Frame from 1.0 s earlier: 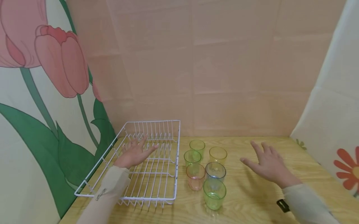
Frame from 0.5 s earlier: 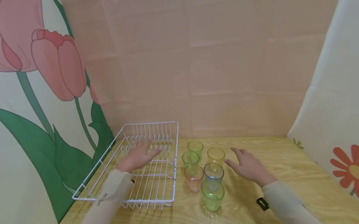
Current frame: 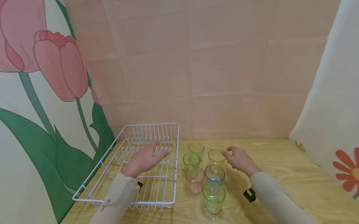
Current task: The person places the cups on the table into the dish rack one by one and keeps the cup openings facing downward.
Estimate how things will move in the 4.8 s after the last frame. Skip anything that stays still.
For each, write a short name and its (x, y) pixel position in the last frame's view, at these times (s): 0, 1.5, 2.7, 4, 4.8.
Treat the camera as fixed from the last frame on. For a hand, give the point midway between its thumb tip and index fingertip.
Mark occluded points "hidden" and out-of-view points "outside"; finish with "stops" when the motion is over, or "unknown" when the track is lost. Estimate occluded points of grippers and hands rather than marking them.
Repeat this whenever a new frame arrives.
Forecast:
yellow transparent cup: (217, 159) (215, 147) (197, 156) (198, 159) (196, 160)
left hand: (174, 145) (183, 148) (199, 150) stops
right hand: (234, 151) (231, 144) (212, 151) (214, 151) (211, 154)

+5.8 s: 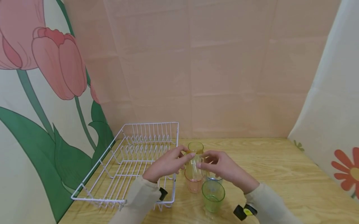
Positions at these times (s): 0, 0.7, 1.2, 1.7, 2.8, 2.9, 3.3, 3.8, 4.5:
yellow transparent cup: (194, 164) (189, 163) (156, 150) (134, 152) (126, 157) stops
left hand: (203, 154) (196, 151) (161, 144) (142, 150) (132, 159) (132, 156) (132, 158) (137, 154) (173, 150)
right hand: (207, 160) (207, 161) (220, 156) (225, 157) (225, 160) (225, 161) (225, 162) (228, 164) (227, 170)

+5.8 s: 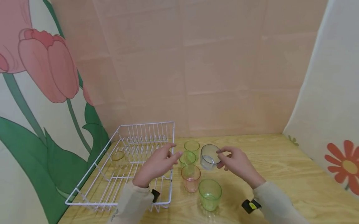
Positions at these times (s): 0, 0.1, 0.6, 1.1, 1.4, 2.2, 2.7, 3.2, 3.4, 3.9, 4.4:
blue transparent cup: (210, 157) (208, 156) (200, 159) (200, 158) (200, 158) (201, 162) (199, 162) (198, 162) (198, 162) (196, 163) (196, 165)
left hand: (189, 147) (191, 148) (200, 153) (202, 153) (204, 153) (205, 155) (201, 150) (202, 153) (203, 154) (201, 156) (202, 158)
right hand: (226, 153) (224, 154) (216, 155) (214, 155) (216, 150) (216, 153) (215, 154) (212, 155) (212, 156) (210, 157) (208, 159)

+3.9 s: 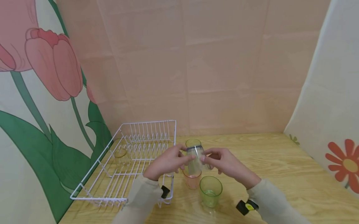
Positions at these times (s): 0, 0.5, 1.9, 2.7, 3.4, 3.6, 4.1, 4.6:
blue transparent cup: (197, 161) (196, 163) (188, 163) (154, 150) (143, 155) (142, 156) stops
left hand: (202, 154) (202, 156) (197, 155) (161, 144) (150, 153) (150, 155) stops
right hand: (210, 155) (209, 157) (206, 164) (210, 161) stops

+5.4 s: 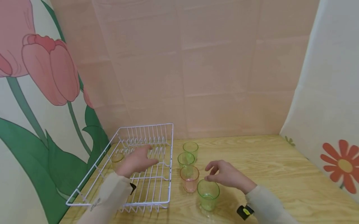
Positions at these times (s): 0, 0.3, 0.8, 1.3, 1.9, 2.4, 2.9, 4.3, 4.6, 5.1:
green transparent cup: (208, 195) (208, 195) (208, 192) (210, 182) (210, 180) (210, 176) (208, 165) (197, 165) stops
left hand: (165, 154) (170, 157) (174, 161) (175, 158) (180, 159) (180, 158) (188, 159) (195, 163) stops
right hand: (215, 176) (217, 179) (219, 181) (222, 172) (223, 172) (224, 169) (224, 160) (213, 160) stops

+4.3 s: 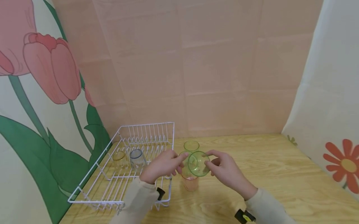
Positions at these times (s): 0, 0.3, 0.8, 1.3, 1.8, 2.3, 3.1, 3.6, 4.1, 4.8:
green transparent cup: (198, 164) (198, 165) (197, 166) (197, 166) (197, 166) (197, 165) (197, 167) (197, 169) (197, 170) (195, 172)
left hand: (195, 162) (195, 162) (196, 163) (199, 165) (202, 165) (202, 164) (202, 163) (203, 162) (204, 164) (205, 167)
right hand: (213, 159) (213, 159) (211, 157) (213, 156) (212, 158) (210, 161) (210, 161) (208, 163) (207, 166) (205, 170)

